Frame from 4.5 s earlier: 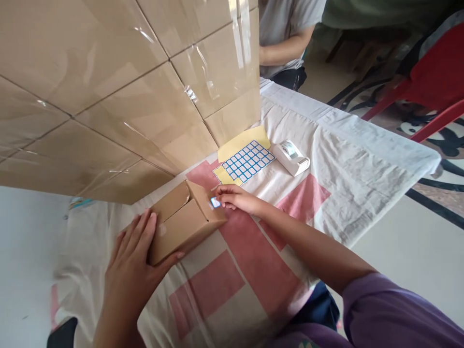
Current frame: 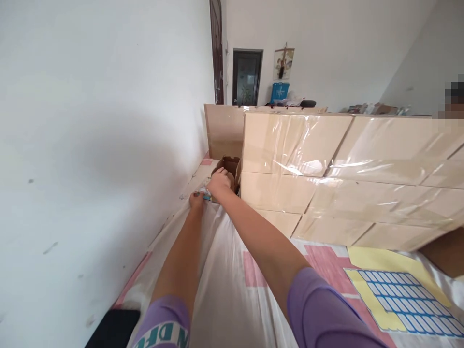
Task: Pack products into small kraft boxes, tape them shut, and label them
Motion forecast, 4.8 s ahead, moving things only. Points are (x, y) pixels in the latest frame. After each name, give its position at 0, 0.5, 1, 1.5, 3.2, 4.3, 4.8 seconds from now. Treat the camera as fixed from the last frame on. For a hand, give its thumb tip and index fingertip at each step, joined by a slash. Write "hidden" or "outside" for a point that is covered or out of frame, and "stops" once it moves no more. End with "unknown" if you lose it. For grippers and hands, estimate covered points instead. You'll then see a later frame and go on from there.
small kraft box: (229, 171) (204, 210) outside outside outside outside outside
colorful product packet: hidden (170, 248) (227, 300) outside hidden hidden hidden
right hand: (209, 183)/(218, 167) (206, 225)/(218, 218) outside outside outside/(401, 331) outside unknown

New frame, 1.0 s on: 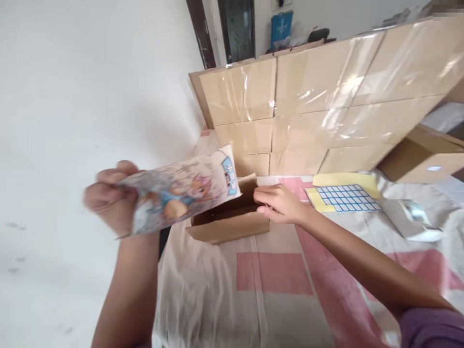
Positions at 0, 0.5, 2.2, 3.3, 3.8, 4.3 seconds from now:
small kraft box: (228, 217) (251, 237) (268, 230) (276, 231) (269, 229) (269, 229)
colorful product packet: (206, 191) (250, 212) hidden hidden hidden (294, 225)
right hand: (255, 205)/(264, 207) (279, 227)/(287, 235) (298, 216)/(288, 188) (442, 212)/(437, 212) unknown

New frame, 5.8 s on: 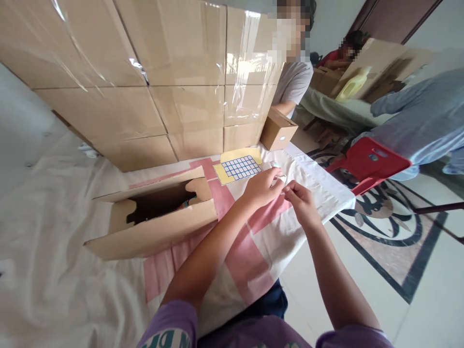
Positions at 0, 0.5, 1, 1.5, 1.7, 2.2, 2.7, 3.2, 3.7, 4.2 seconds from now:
small kraft box: (156, 215) (156, 215) (167, 218) (166, 219) (168, 218) stops
piece of clear tape: (284, 187) (211, 257) (76, 271) (157, 204) (163, 200) (166, 199) (170, 202) stops
left hand: (281, 182)/(285, 173) (206, 259)/(204, 254) (69, 283)/(24, 321) (155, 197)/(153, 190) (164, 199)/(164, 190) (163, 196)/(165, 187) (171, 203)/(170, 189) stops
right hand: (283, 188)/(285, 195) (214, 263)/(219, 268) (195, 194)/(189, 161) (189, 204)/(180, 187) stops

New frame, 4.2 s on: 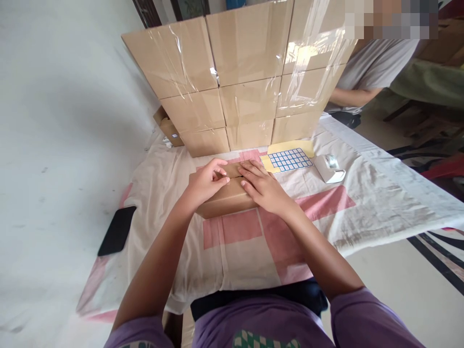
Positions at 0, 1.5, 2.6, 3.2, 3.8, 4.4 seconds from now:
small kraft box: (225, 192) (224, 191) (214, 188) stops
left hand: (229, 179)/(228, 166) (231, 192)/(231, 178) (287, 209)/(295, 198) (286, 180)/(281, 166) (289, 180)/(283, 171) (285, 175)/(269, 166)
right hand: (242, 182)/(236, 169) (243, 184)/(236, 171) (311, 150)/(301, 157) (311, 158)/(305, 159) (314, 156)/(309, 160) (302, 160)/(299, 161)

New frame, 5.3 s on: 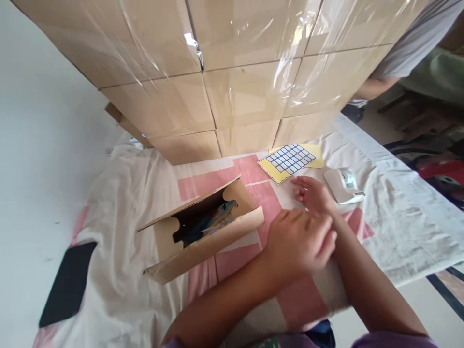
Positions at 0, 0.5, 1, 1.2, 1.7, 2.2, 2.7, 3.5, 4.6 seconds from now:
small kraft box: (202, 230) (211, 222) (211, 223) (213, 224) (214, 226) (215, 224) (217, 221) (199, 231) (199, 231)
sheet of blue-bordered labels: (288, 160) (288, 160) (288, 160) (288, 160) (288, 160) (288, 160) (288, 160) (288, 160) (277, 169)
piece of clear tape: hidden hidden (207, 228) (209, 221) (211, 217) (215, 217) (218, 216) (208, 215) (208, 215)
left hand: (326, 233)/(323, 223) (193, 236)/(191, 219) (199, 229)/(202, 232) (209, 222)/(206, 230) (213, 213)/(200, 218) (213, 213)/(210, 215) (209, 212)/(211, 215) (281, 193)/(271, 177) (289, 195)/(291, 193)
right hand: (302, 178)/(301, 178) (238, 200)/(225, 173) (243, 207)/(236, 197) (245, 213)/(238, 206) (241, 215)/(239, 209) (235, 224)/(224, 217) (234, 224)/(226, 220) (303, 171)/(302, 166) (287, 176)/(286, 175)

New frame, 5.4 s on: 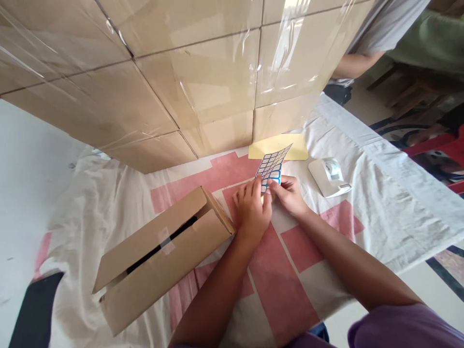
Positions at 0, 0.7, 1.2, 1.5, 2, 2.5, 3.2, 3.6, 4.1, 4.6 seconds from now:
small kraft box: (163, 256) (163, 256) (163, 256) (163, 256) (163, 256) (163, 256) (163, 256) (184, 232) (186, 249) (187, 248)
small blue-bordered label: hidden (260, 188) (271, 198) (316, 252) (324, 260) (308, 233) (246, 238) (235, 228) (228, 245) (228, 244)
left hand: (266, 192)/(263, 177) (261, 191)/(254, 191) (268, 195)/(257, 193) (263, 193)/(258, 191) (325, 262)/(322, 255) (300, 229)/(298, 234) (226, 249)/(229, 247) (193, 253)/(186, 214) (199, 282)/(198, 229) (201, 278)/(198, 227)
right hand: (267, 182)/(267, 192) (283, 168)/(281, 173) (277, 187)/(273, 196) (273, 188)/(275, 195) (282, 167)/(283, 177) (277, 179)/(281, 189) (249, 241)/(248, 247) (241, 229)/(242, 234) (230, 245)/(234, 245) (230, 232)/(221, 215)

